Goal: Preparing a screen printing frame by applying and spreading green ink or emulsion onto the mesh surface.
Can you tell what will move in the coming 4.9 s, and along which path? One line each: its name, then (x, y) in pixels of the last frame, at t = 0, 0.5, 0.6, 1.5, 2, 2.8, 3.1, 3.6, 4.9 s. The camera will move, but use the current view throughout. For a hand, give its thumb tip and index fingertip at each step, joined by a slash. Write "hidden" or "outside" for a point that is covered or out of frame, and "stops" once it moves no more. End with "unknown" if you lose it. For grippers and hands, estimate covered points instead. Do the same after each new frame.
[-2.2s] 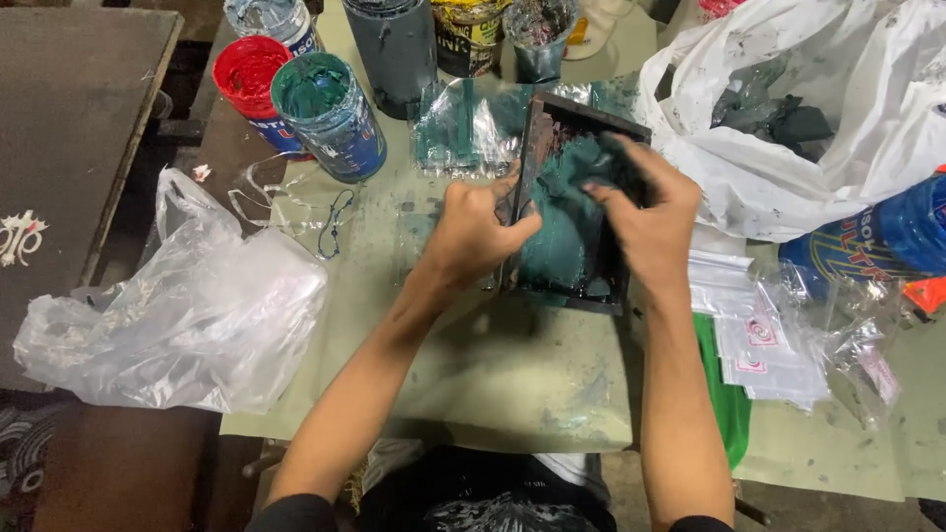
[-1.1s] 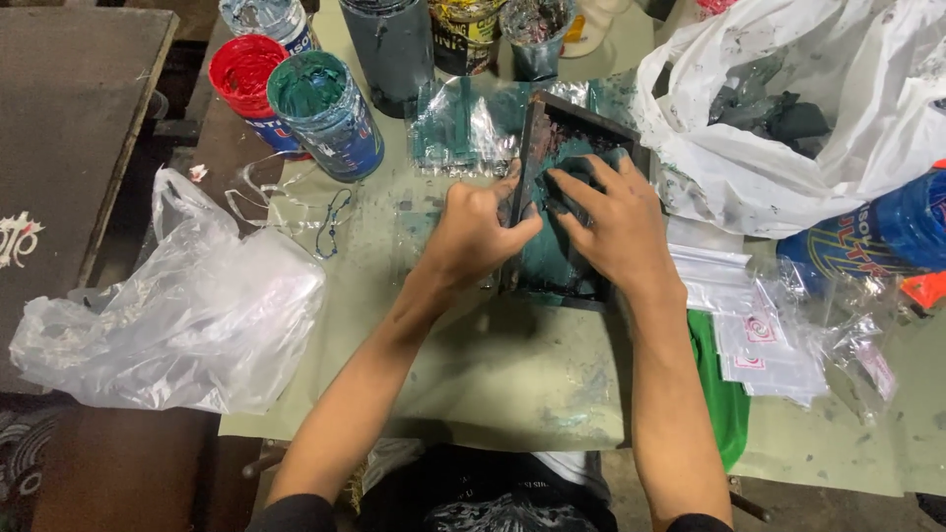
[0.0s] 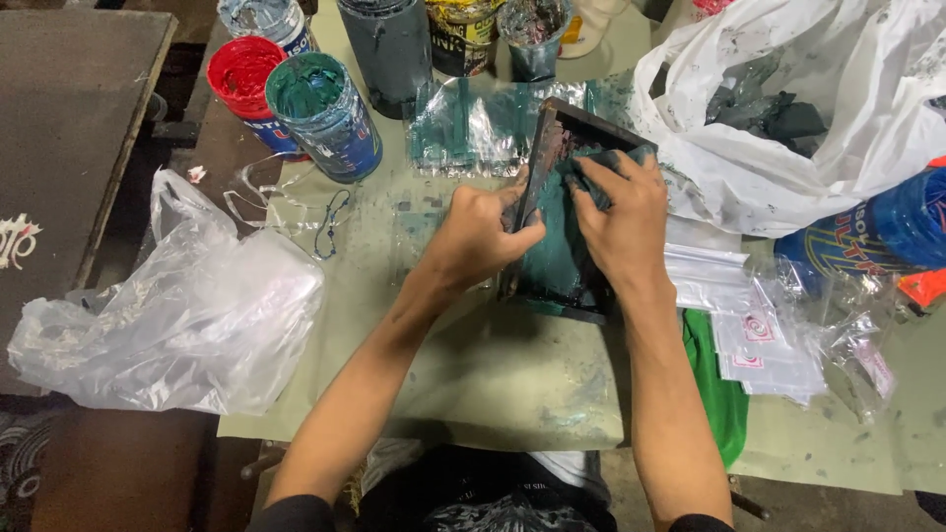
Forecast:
small black screen printing frame: (573, 211) (557, 192) (535, 175) (581, 234) (581, 240) (576, 247) (577, 247) (570, 252) (565, 250)
ink-stained dark rag: (606, 170) (592, 185) (685, 153) (669, 167) (650, 172) (634, 179) (609, 191) hidden (575, 196)
left hand: (546, 222)/(527, 198) (516, 200)/(500, 201) (488, 187)/(480, 175) (539, 234)/(514, 228) (528, 231)/(511, 237) (525, 243)/(497, 243) (551, 197)/(530, 177) (578, 194)/(554, 154) (566, 186)/(547, 145)
right hand: (576, 183)/(572, 161) (573, 200)/(580, 174) (648, 142)/(667, 134) (656, 160)/(662, 149) (635, 167)/(635, 156) (615, 179)/(617, 164) (606, 203)/(584, 186) (593, 204)/(582, 206) (568, 211)/(566, 214)

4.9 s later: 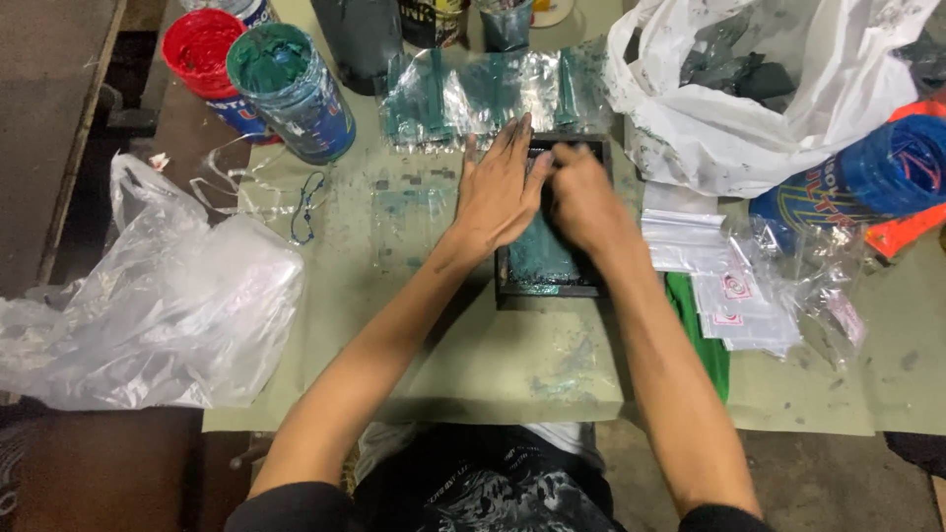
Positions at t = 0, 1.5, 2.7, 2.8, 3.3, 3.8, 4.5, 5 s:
small black screen printing frame: (550, 222) (556, 225) (560, 219) (562, 215) (678, 114) (690, 105) (555, 163) (552, 182)
ink-stained dark rag: (556, 168) (569, 189) (626, 173) (627, 171) (787, 55) (809, 40) (648, 126) (642, 143)
left hand: (548, 155)/(526, 116) (553, 159)/(536, 121) (498, 161)/(487, 201) (487, 156)/(480, 206) (498, 153)/(465, 199) (501, 187)/(496, 191) (511, 136)/(488, 90) (492, 133)/(486, 135)
right hand: (550, 184)/(549, 187) (567, 234)/(551, 233) (606, 179)/(615, 185) (610, 177)/(616, 179) (759, 69)/(794, 91) (779, 54)/(822, 77) (625, 124)/(662, 152) (622, 146)/(620, 141)

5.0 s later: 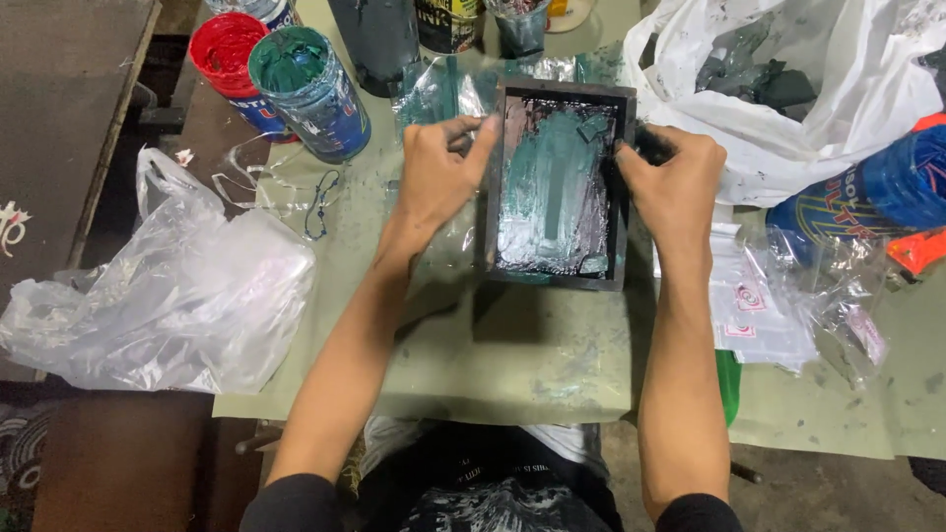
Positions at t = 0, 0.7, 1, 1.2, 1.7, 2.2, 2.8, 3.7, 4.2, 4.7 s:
small black screen printing frame: (559, 183) (496, 252) (499, 250) (541, 221) (688, 143) (565, 226) (564, 224) stops
ink-stained dark rag: (652, 146) (569, 190) (569, 190) (627, 172) (816, 110) (650, 176) (641, 175) (646, 141) (582, 121) outside
left hand: (499, 133)/(494, 135) (359, 79)/(415, 96) (298, 84)/(356, 69) (356, 84)/(395, 92) (507, 168)/(507, 172) (523, 173)/(503, 147) (525, 185)/(513, 170) (524, 155)/(499, 142) (428, 93)/(411, 75) (309, 45)/(293, 48)
right hand: (631, 150)/(630, 144) (542, 207)/(563, 185) (550, 204)/(555, 213) (606, 185)/(609, 195) (777, 116)/(785, 143) (631, 186)/(632, 187) (621, 182)/(630, 196) (613, 157)/(625, 123) (553, 126)/(572, 74) outside

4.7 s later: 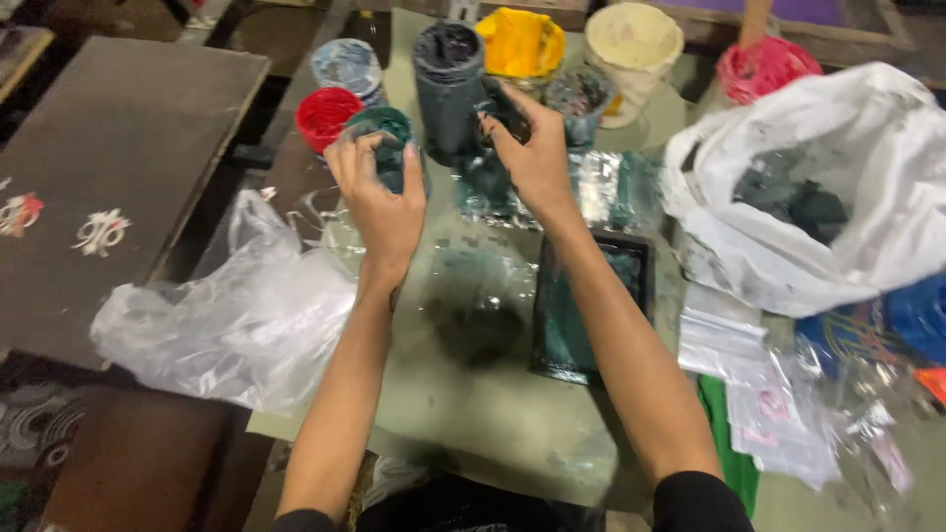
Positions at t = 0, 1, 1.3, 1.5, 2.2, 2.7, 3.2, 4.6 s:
blue jar of green ink: (383, 152) (384, 157) (388, 158) (390, 159) (441, 166) (513, 178) (498, 171) (484, 187)
ink-stained dark rag: (506, 115) (418, 119) (422, 125) (427, 122) (517, 119) (615, 157) hidden hidden
ink-covered spoon: hidden hidden hidden hidden hidden (547, 205) hidden (503, 218)
left hand: (406, 145)/(392, 145) (419, 182)/(331, 148) (421, 182)/(332, 153) (423, 183)/(334, 154) (475, 187)/(397, 152) (522, 220)/(497, 214) (521, 218)/(519, 233) (509, 237)/(482, 244)
right hand: (484, 112)/(493, 75) (410, 118)/(407, 85) (412, 118)/(406, 87) (420, 116)/(412, 86) (499, 123)/(505, 91) (531, 220)/(543, 195) (510, 217)/(505, 206) (533, 243)/(518, 231)

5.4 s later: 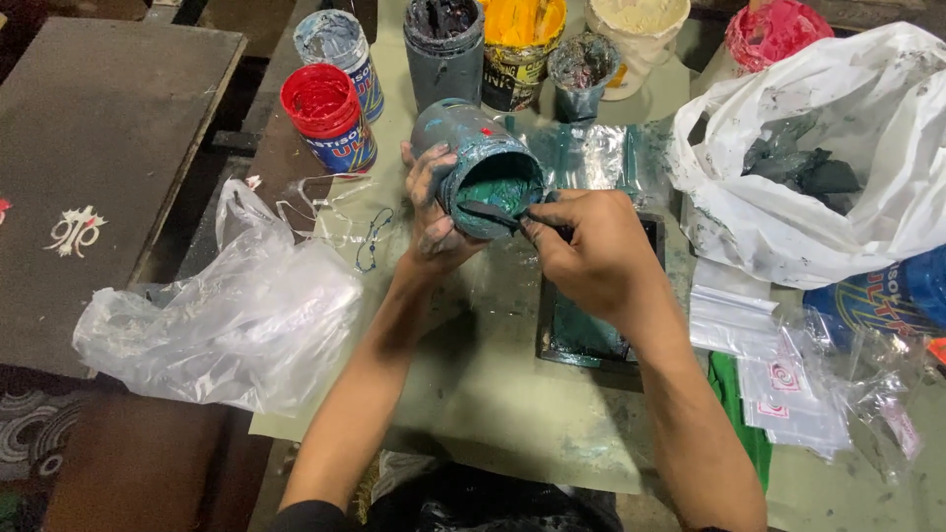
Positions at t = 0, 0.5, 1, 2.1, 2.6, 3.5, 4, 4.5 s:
blue jar of green ink: (476, 167) (473, 169) (475, 170) (484, 175) (480, 171) (416, 133) (432, 146) (432, 146)
ink-stained dark rag: hidden hidden hidden hidden hidden (713, 269) (685, 255) (723, 251)
ink-covered spoon: (510, 220) (508, 214) (497, 224) (502, 222) (524, 223) (687, 233) (689, 208) (714, 200)
left hand: (497, 224)/(460, 227) (490, 236)/(462, 243) (496, 243)/(467, 254) (501, 247)/(469, 255) (505, 226)/(460, 236) (454, 156)/(347, 124) (457, 167)/(375, 99) (617, 252)/(612, 234)
right hand: (539, 226)/(517, 212) (526, 227)/(523, 210) (516, 227)/(507, 217) (525, 225)/(516, 223) (550, 226)/(536, 210) (708, 248)/(708, 231) (688, 219)/(686, 223) (730, 221)/(725, 238)

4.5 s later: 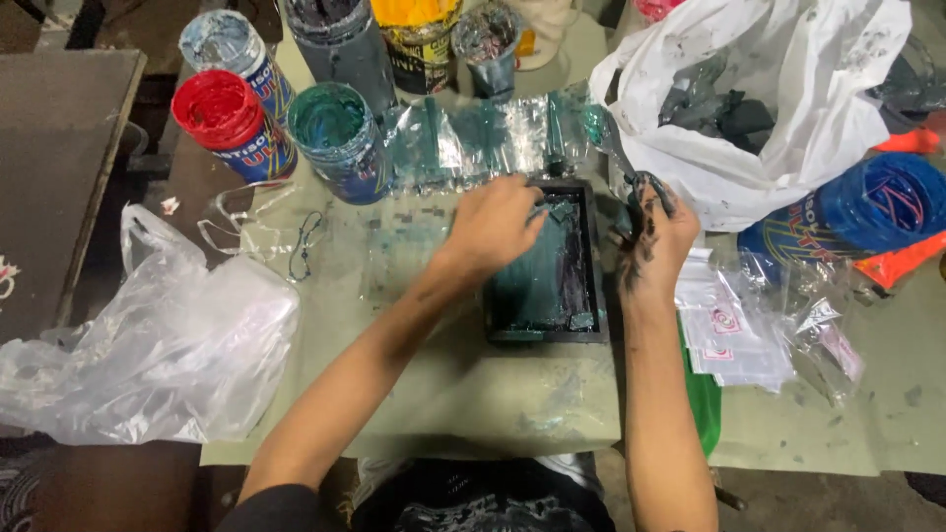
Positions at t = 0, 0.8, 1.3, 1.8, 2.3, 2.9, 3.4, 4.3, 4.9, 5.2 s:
ink-stained dark rag: (639, 210) (638, 212) (640, 213) (626, 199) (611, 209) (611, 216) (611, 215) (619, 210) (624, 209) (632, 205)
ink-covered spoon: (622, 160) (623, 168) (626, 168) (594, 186) (588, 203) (581, 208) (581, 208) (590, 200) (592, 202) (600, 193)
small ink-covered squeegee piece: (560, 213) (562, 194) (552, 172) (538, 144) (552, 175) (541, 184) (540, 183) (557, 182) (553, 194) (559, 196)
left hand: (543, 226)/(537, 208) (554, 219)/(557, 206) (551, 224)/(548, 215) (526, 151)/(548, 141) (557, 167)/(552, 169) (556, 183)/(553, 183) (554, 181)/(552, 179) (560, 176)/(560, 174) (552, 166)/(543, 181) (557, 174)/(549, 184)
right hand: (641, 179)/(639, 196) (641, 187)/(636, 203) (643, 188)/(633, 198) (621, 200)/(612, 183) (611, 202)/(605, 208) (608, 207)/(595, 208) (611, 205)/(597, 209) (621, 200)/(608, 211) (624, 198)/(613, 213) (636, 196)/(624, 209)

